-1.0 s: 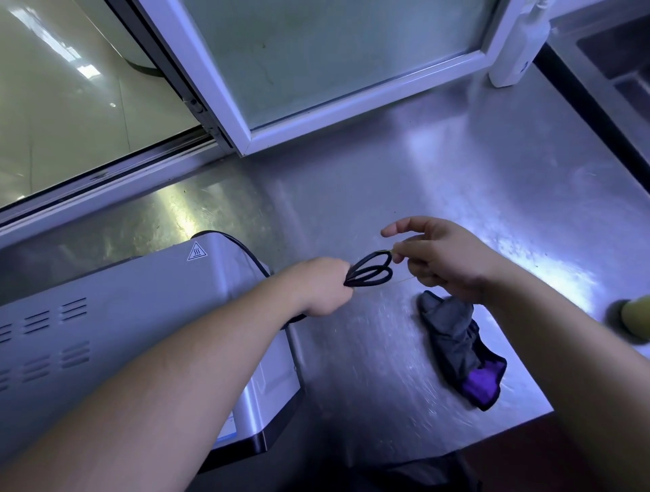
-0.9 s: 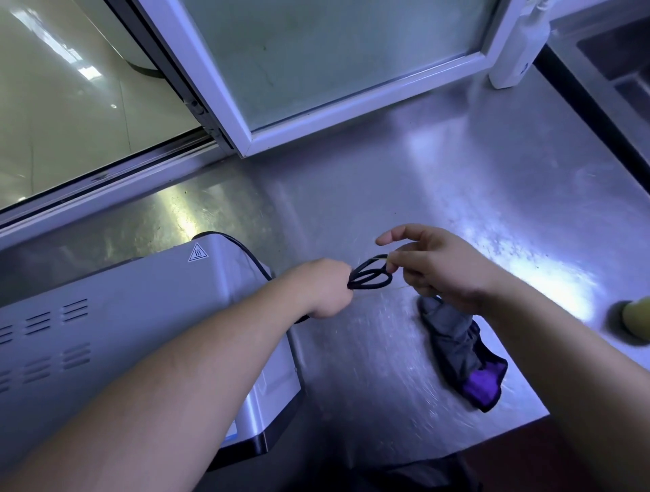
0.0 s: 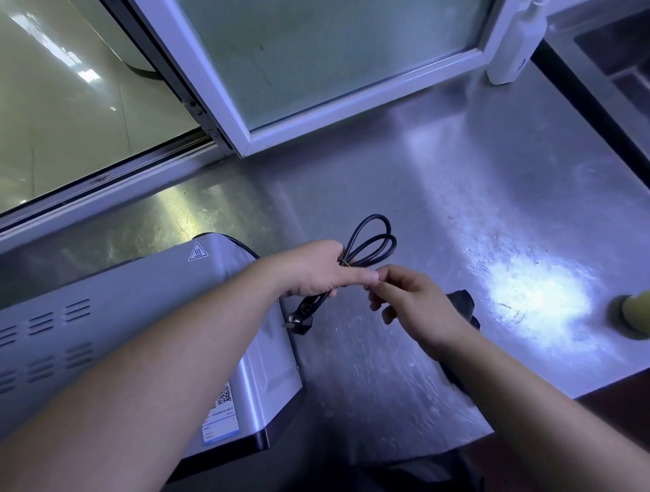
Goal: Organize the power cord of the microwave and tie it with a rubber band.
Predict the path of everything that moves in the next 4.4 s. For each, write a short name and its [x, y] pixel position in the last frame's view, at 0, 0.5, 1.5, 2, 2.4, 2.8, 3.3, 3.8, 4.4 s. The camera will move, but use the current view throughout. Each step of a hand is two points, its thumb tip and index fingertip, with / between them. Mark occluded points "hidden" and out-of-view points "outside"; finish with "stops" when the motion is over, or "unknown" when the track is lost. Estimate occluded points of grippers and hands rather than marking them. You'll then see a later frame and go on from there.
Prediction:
black power cord: [347, 259] [343, 260] [345, 260] [345, 261] [351, 271] [355, 268] [368, 289] [371, 254] [355, 250]
thin yellow rubber band: [345, 264] [358, 282] [366, 279] [376, 272] [378, 293] [382, 289] [375, 279] [369, 272] [350, 269]
left hand: [380, 278]/[349, 280] [362, 267]/[339, 281] [363, 266]/[342, 281] [366, 268]/[346, 282] [375, 277]/[351, 285] [389, 275]/[360, 291] [369, 300]/[363, 313] [362, 260]/[370, 269] [374, 255]/[359, 264]
right hand: [374, 284]/[368, 295] [381, 294]/[365, 287] [366, 297]/[375, 309] [394, 281]/[396, 295] [396, 258]/[387, 272] [386, 260]/[378, 278] [400, 261]/[396, 272] [394, 267]/[396, 269] [354, 276]/[353, 281]

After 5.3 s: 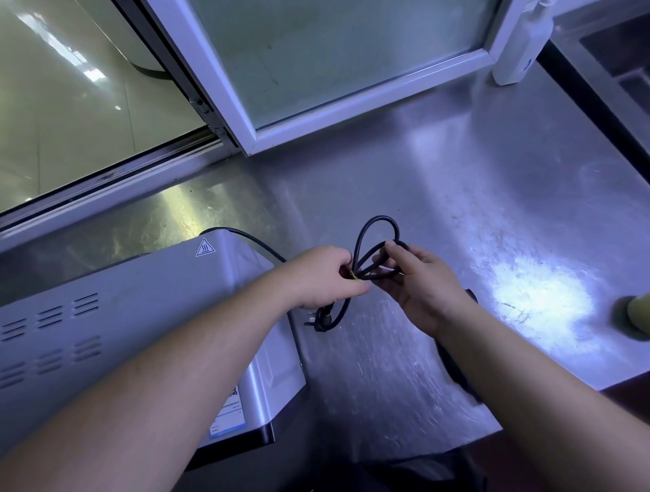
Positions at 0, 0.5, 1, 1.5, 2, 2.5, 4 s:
black power cord: [359, 272] [356, 269] [335, 280] [319, 273] [309, 273] stops
thin yellow rubber band: [353, 274] [353, 275] [337, 281] [323, 274] hidden hidden hidden
silver microwave oven: [127, 362] [127, 362] [127, 362] [127, 362] [127, 362] [127, 362] [144, 336]
left hand: [371, 284]/[353, 282] [361, 285]/[346, 272] [304, 250]/[307, 249] [304, 249]/[303, 239] [309, 272]/[312, 258] [201, 352]/[210, 319] outside
right hand: [387, 246]/[383, 261] [359, 275]/[349, 278] [340, 273]/[340, 284] [330, 275]/[325, 285] [343, 295]/[345, 305] [291, 326]/[294, 326] [220, 345]/[241, 318]

